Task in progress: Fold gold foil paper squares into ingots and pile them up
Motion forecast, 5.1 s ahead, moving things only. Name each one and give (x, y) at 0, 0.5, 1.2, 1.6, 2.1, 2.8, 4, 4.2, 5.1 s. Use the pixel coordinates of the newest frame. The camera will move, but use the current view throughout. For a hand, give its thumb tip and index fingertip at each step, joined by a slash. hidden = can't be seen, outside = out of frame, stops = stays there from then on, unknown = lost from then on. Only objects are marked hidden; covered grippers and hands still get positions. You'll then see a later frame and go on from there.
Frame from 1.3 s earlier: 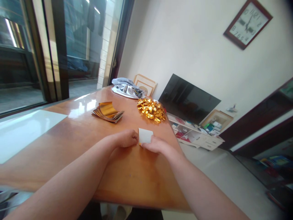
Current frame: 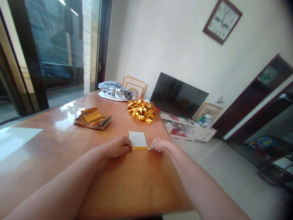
gold foil paper sheet with white back: (138, 141) (138, 140) (133, 125) (133, 137) (133, 141) (131, 141) stops
left hand: (130, 150)/(132, 152) (129, 149)/(132, 150) (130, 136)/(130, 136) (133, 145)/(134, 148) (128, 149)/(128, 150) (123, 149)/(123, 150) (127, 149)/(134, 152) stops
right hand: (149, 151)/(155, 150) (148, 152)/(148, 149) (140, 139)/(141, 142) (144, 142)/(144, 140) (141, 148)/(140, 151) (139, 147)/(140, 148) (140, 147)/(144, 146) (144, 146)/(146, 146) (138, 148)/(139, 148)

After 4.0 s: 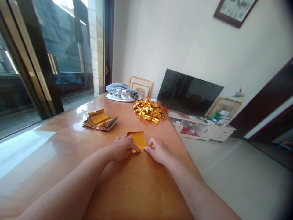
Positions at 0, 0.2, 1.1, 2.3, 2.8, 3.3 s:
left hand: (133, 151)/(140, 153) (132, 150)/(141, 153) (132, 150)/(140, 151) (135, 152)/(138, 152) (132, 152)/(136, 151) (127, 153)/(135, 151)
right hand: (146, 148)/(151, 147) (150, 147)/(153, 147) (144, 150)/(145, 150) (141, 149)/(141, 150) (138, 151)/(140, 152) (131, 152)/(139, 149)

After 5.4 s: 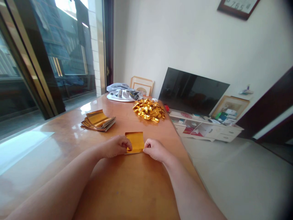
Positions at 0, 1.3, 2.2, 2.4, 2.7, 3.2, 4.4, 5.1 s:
gold foil paper sheet with white back: (135, 142) (143, 137) (143, 142) (142, 144) (140, 145) stops
left hand: (127, 149)/(131, 147) (131, 141)/(133, 141) (140, 152)/(141, 153) (137, 154)/(137, 156) (132, 151)/(133, 154) (132, 149)/(129, 150) stops

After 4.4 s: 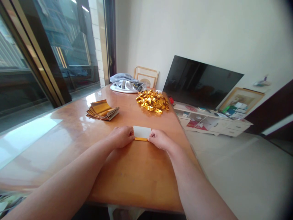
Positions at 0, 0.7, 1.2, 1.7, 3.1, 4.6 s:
left hand: (134, 137)/(131, 138) (134, 136)/(131, 138) (139, 141)/(144, 143) (142, 142)/(141, 141) (139, 141)/(144, 143) (140, 142)/(145, 144)

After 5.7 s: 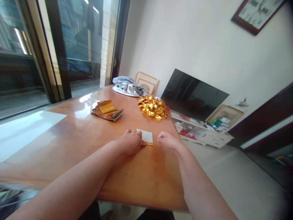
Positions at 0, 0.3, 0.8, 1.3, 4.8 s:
left hand: (144, 145)/(147, 147) (145, 146)/(147, 148) (140, 144)/(141, 147) (135, 143)/(137, 145) (136, 139)/(135, 139)

